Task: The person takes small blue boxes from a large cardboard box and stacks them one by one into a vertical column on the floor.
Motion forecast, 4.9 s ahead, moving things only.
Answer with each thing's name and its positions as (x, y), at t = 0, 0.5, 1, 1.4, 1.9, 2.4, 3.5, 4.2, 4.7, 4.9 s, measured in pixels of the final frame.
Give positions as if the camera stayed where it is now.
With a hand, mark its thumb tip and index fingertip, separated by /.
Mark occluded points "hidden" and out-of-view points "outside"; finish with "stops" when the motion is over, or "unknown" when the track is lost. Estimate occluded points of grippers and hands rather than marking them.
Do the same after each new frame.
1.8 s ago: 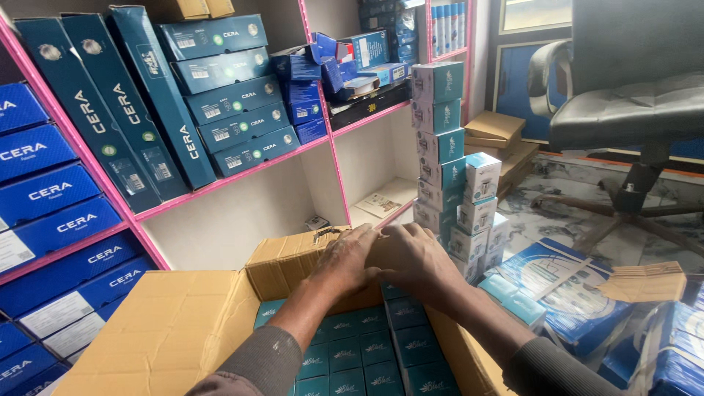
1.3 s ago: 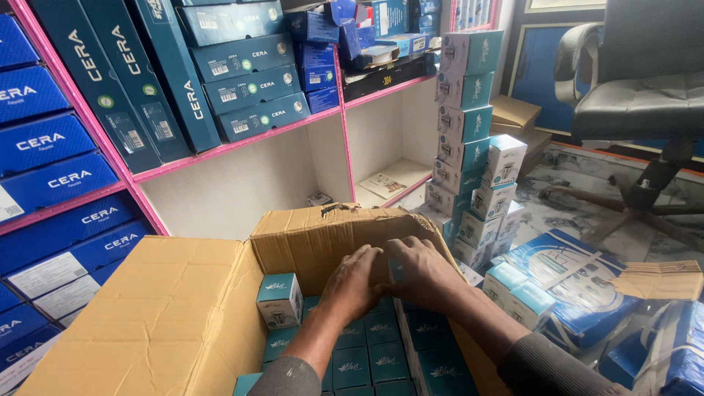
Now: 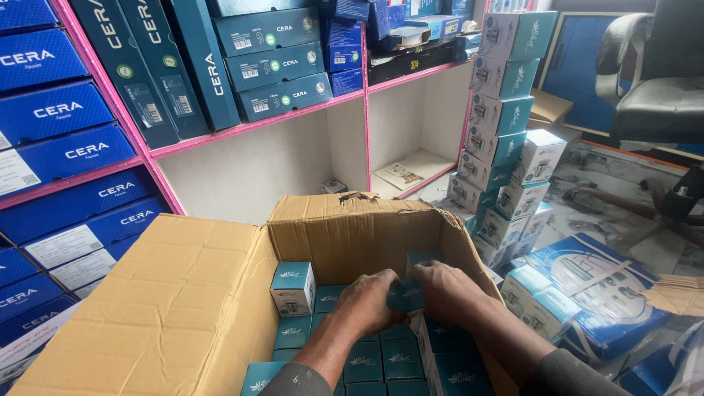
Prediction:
small teal and white box: (406, 299) (407, 303) (402, 308) (397, 303) (398, 253) (463, 198) (556, 249) (548, 258) stops
left hand: (407, 323)/(398, 288) (409, 327)/(402, 289) (403, 328)/(390, 289) (400, 326)/(384, 288) (392, 279)/(389, 233) (442, 221)/(456, 166) (538, 257)/(557, 229) (534, 268)/(544, 245) (538, 269)/(541, 247) (532, 266)/(541, 247)
right hand: (409, 300)/(415, 286) (407, 311)/(408, 288) (416, 313)/(405, 294) (416, 316)/(399, 282) (401, 278)/(400, 224) (471, 229)/(468, 168) (548, 267)/(567, 238) (544, 266)/(565, 248) stops

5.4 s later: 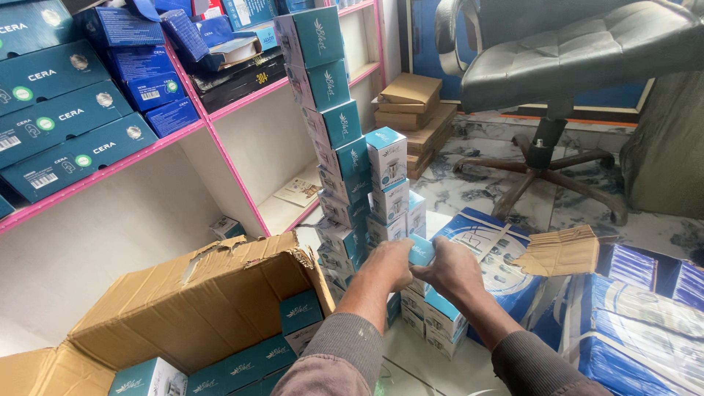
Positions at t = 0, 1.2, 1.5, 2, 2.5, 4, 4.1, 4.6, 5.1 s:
small teal and white box: (420, 255) (414, 268) stops
small teal and white box: (303, 321) (303, 321) (303, 321) (303, 321) (298, 334) (281, 339) (279, 340) (268, 353) (260, 364)
left hand: (403, 270)/(411, 247) (332, 256)/(343, 218) (279, 286)/(288, 245) (252, 347)/(259, 318) (275, 340)/(276, 316) (285, 359)/(279, 332) (283, 359)/(276, 323) (272, 351)/(270, 333) (264, 379)/(255, 329)
right hand: (413, 270)/(432, 249) (336, 251)/(352, 210) (276, 288)/(286, 241) (259, 343)/(256, 313) (287, 324)/(289, 311) (296, 353)/(300, 349) (299, 356)/(299, 351) (290, 344)/(293, 340) (301, 349)/(287, 316)

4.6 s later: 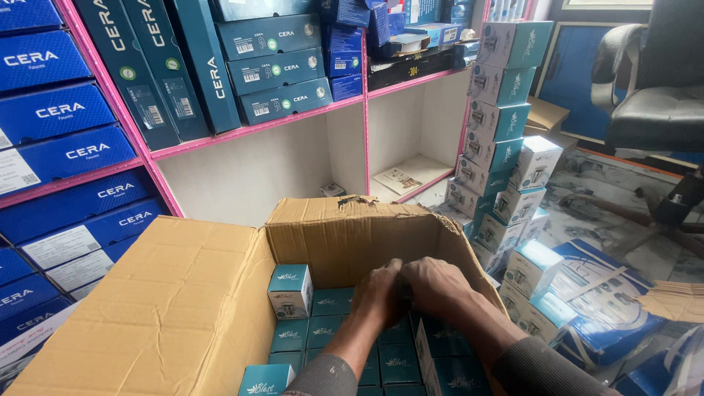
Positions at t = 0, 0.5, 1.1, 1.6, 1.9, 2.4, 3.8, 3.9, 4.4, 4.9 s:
small teal and white box: (405, 288) (400, 292) (392, 257) (450, 188) (527, 196) (585, 260) (573, 279) (563, 291) stops
left hand: (403, 290)/(401, 277) (400, 306)/(393, 268) (397, 284)/(387, 244) (446, 212)/(451, 164) (521, 215)/(535, 167) (572, 271)/(593, 236) (555, 283)/(582, 256) (557, 278)/(581, 250) (510, 234)/(523, 201) (432, 247)/(442, 210)
right hand: (414, 291)/(416, 289) (420, 299)/(409, 271) (411, 283)/(402, 241) (465, 220)/(472, 164) (542, 228)/(556, 173) (597, 289)/(619, 251) (580, 288)/(604, 257) (582, 280)/(601, 249) (529, 236)/(544, 201) (438, 251)/(442, 213)

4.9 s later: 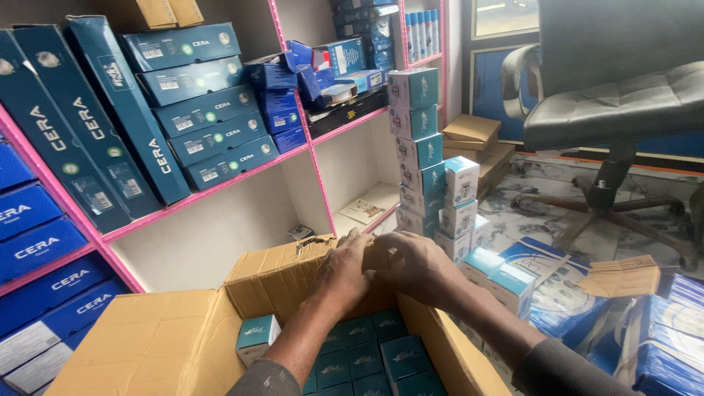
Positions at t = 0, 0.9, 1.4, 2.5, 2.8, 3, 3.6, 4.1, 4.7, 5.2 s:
small teal and white box: (405, 356) (386, 349) (381, 355) (366, 348) (365, 355) (366, 355) (352, 277) (428, 218) (484, 226) (486, 230)
left hand: (373, 274)/(376, 238) (382, 372)/(385, 348) (385, 377)/(387, 351) (366, 370)/(353, 332) (366, 382)/(351, 337) (369, 382)/(351, 334) (343, 302)/(345, 259) (415, 238)/(419, 195) (460, 237)/(474, 205) (464, 236)/(472, 214)
right hand: (374, 277)/(374, 242) (386, 364)/(394, 350) (392, 367)/(393, 356) (382, 362)/(368, 332) (382, 367)/(372, 338) (387, 372)/(375, 337) (351, 307)/(356, 260) (438, 242)/(439, 197) (478, 245)/(493, 213) (479, 242)/(502, 222)

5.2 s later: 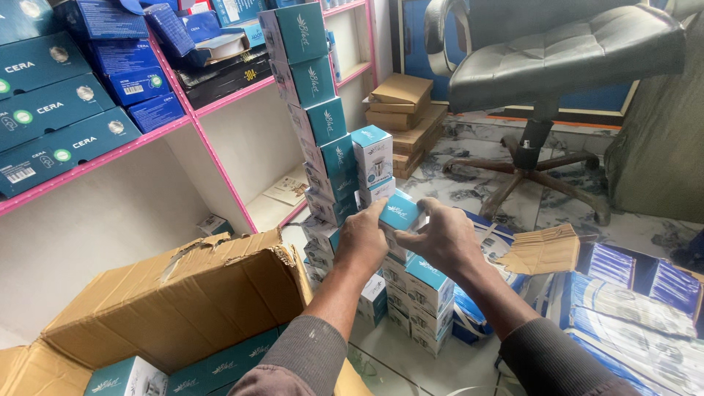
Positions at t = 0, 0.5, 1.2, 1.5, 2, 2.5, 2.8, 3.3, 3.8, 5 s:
small teal and white box: outside outside outside outside outside outside outside outside outside (226, 326)
left hand: (376, 228)/(386, 199) (376, 237)/(381, 208) (345, 256)/(348, 218) (271, 281)/(273, 240) (218, 371)/(220, 352) outside/(272, 389) outside outside outside (199, 379)/(189, 309)
right hand: (391, 235)/(419, 206) (392, 238)/(421, 206) (348, 247)/(366, 206) (268, 284)/(280, 232) (219, 358)/(234, 359) outside outside outside outside (227, 372)/(207, 296)

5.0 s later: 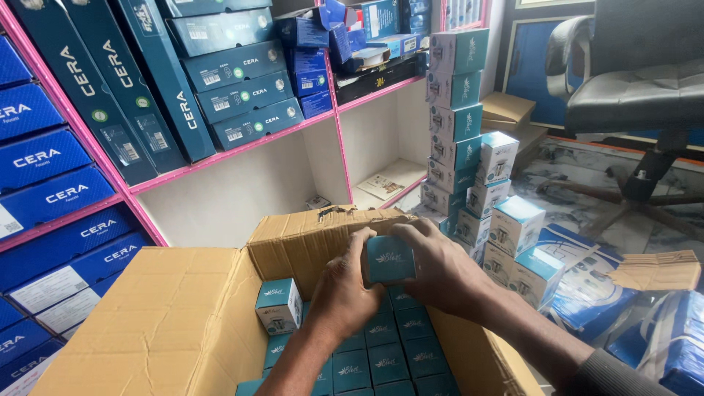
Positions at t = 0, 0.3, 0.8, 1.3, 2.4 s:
small teal and white box: (389, 260) (436, 224) (535, 225) (560, 232) (571, 231)
left hand: (381, 285)/(378, 236) (427, 252)/(427, 195) (510, 248)/(524, 196) (519, 238)/(551, 209) (531, 244)/(548, 210)
right hand: (395, 288)/(386, 232) (444, 254)/(436, 196) (541, 258)/(536, 201) (548, 259)/(565, 219) (557, 245)/(582, 214)

